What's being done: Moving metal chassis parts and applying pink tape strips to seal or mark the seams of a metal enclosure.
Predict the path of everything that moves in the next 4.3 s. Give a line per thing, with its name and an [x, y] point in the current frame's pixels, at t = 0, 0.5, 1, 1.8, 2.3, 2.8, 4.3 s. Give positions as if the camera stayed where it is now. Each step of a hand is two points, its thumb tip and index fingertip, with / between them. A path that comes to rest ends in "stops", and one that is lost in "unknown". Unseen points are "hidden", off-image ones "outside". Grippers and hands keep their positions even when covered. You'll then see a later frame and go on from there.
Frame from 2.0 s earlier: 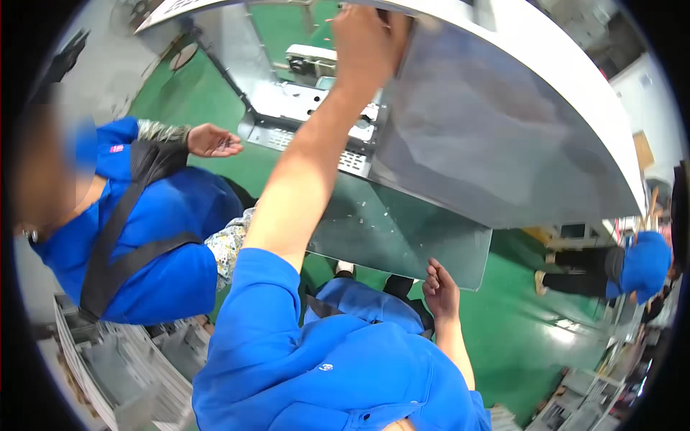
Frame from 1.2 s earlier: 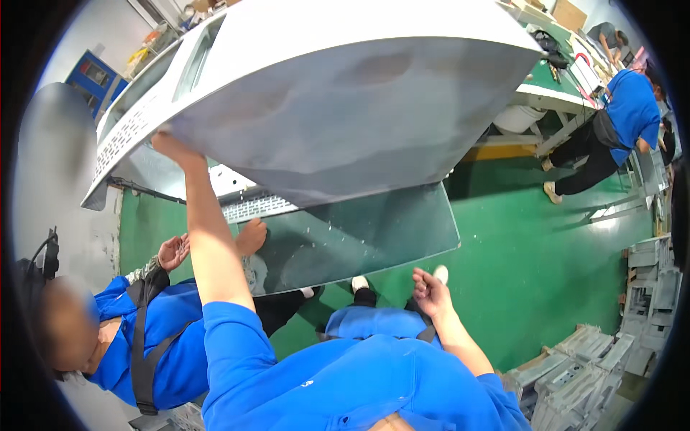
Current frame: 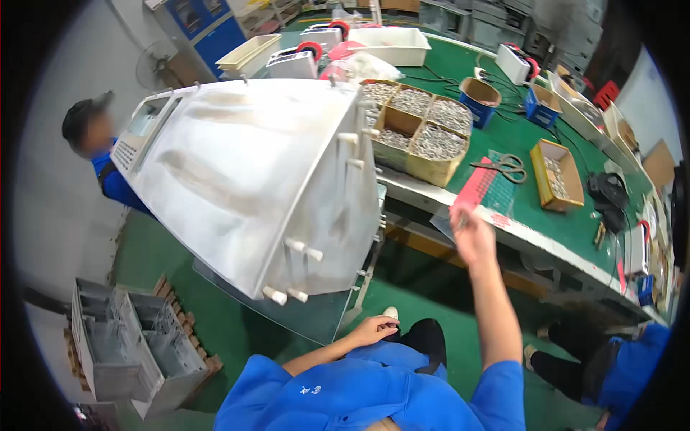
large gray metal chassis with white pegs: [259, 183] [259, 183] [224, 215] [249, 170] [231, 192] [257, 161] [230, 230]
left hand: [393, 330]/[397, 324] [309, 318]/[307, 313] [329, 317]/[319, 308] [367, 281]/[327, 287] [380, 255]/[329, 264] [354, 275]/[320, 284] [307, 312]/[286, 321]
right hand: [471, 208]/[463, 206] [377, 186]/[366, 188] [369, 199]/[367, 197] [373, 172]/[365, 173] [331, 199]/[325, 197] [361, 177]/[344, 175] [353, 202]/[355, 196]

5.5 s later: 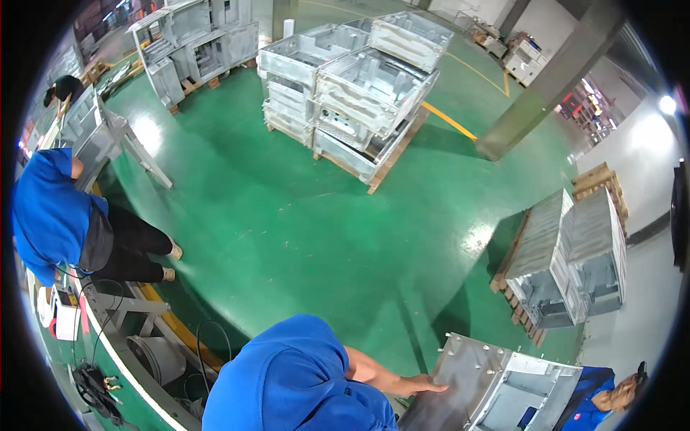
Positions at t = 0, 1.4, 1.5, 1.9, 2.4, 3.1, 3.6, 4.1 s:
large gray metal chassis with white pegs: [507, 393] [400, 95] [387, 81] [345, 31] [327, 14] [323, 22] [325, 26] [326, 28]
left hand: [448, 388]/[442, 393] [373, 100]/[375, 120] [364, 86]/[368, 105] [330, 37]/[335, 56] [316, 21]/[317, 38] [309, 29]/[311, 39] [308, 35]/[308, 44] [304, 34]/[302, 41]
right hand: outside [384, 87]/[389, 93] [373, 71]/[379, 77] [336, 20]/[338, 21] [315, 3]/[316, 5] [304, 8]/[305, 11] [303, 15]/[303, 17] [302, 18]/[303, 21]

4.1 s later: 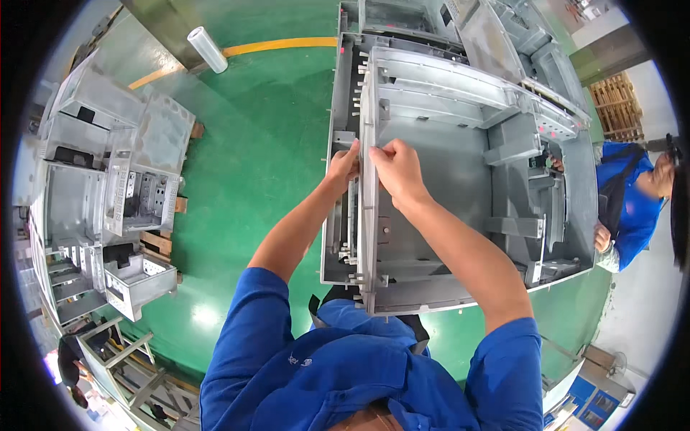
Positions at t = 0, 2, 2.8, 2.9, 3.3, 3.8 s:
large gray metal chassis with white pegs: [469, 178] [476, 185] [466, 194] [464, 194] [449, 190] [460, 184]
left hand: [355, 140]/[359, 158] [330, 200]/[335, 203] [314, 211]/[320, 214] [314, 213]/[319, 216] [310, 218]/[315, 221] [316, 220]/[321, 222]
right hand: [372, 147]/[380, 156] [465, 291]/[474, 287] [469, 300]/[482, 296] [472, 299]/[484, 296] stops

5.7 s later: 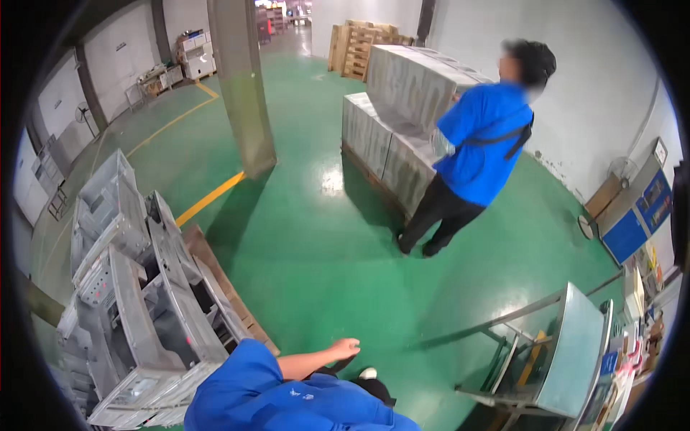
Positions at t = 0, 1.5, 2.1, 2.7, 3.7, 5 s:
gray metal chassis with large window opening: [420, 88] [420, 88] [491, 118] [474, 122] [519, 152] [524, 171]
left hand: [360, 350]/[358, 343] [491, 243]/[487, 243] [517, 139]/[511, 133] [516, 134]/[514, 134] [548, 161]/[548, 163] [555, 159]/[558, 162]
right hand: [392, 412]/[390, 412] [517, 254]/[514, 256] [532, 164]/[530, 166] [483, 127]/[479, 130] [520, 142]/[520, 141] [519, 159]/[520, 166]

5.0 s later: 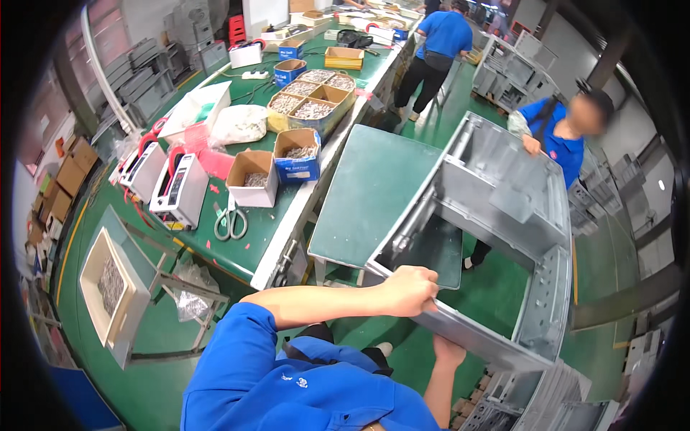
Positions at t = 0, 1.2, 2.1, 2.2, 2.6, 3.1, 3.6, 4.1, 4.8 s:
gray metal chassis with large window opening: [480, 237] [430, 234] stops
small pink tape strip: hidden hidden hidden hidden hidden [176, 233] [273, 277] [425, 364] [482, 349]
left hand: [430, 309]/[424, 298] [353, 319]/[351, 307] [180, 260]/[183, 261] [169, 241]/[172, 244] [172, 230]/[172, 233] [173, 231]/[173, 234] [256, 277]/[265, 282] [408, 362]/[414, 366] [483, 345]/[481, 345]
right hand: [468, 332]/[461, 317] [392, 332]/[382, 324] [357, 360]/[359, 361] [352, 364]/[354, 365] [349, 374]/[351, 375] [352, 385]/[354, 386] [337, 351]/[337, 348] [419, 374]/[420, 370] [478, 357]/[477, 356]

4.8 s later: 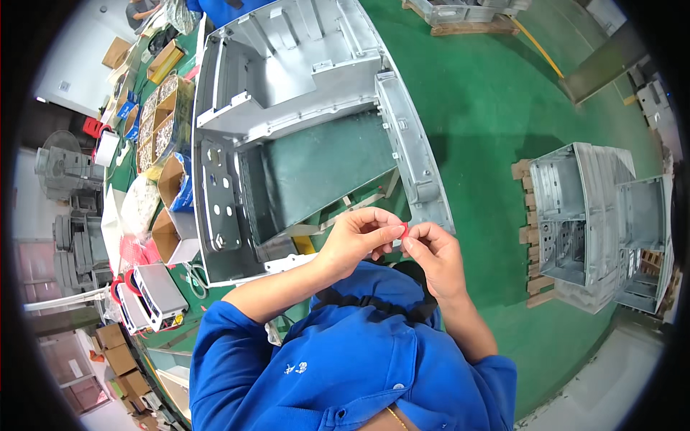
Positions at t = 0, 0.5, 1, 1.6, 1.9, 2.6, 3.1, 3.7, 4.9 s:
small pink tape strip: [404, 231] [413, 216] [429, 182] stops
left hand: [397, 230]/[398, 228] [408, 210]/[409, 215] [426, 176]/[423, 182] stops
right hand: [408, 241]/[408, 240] [420, 225]/[419, 223] [446, 217]/[452, 200] [442, 215]/[447, 198] unknown

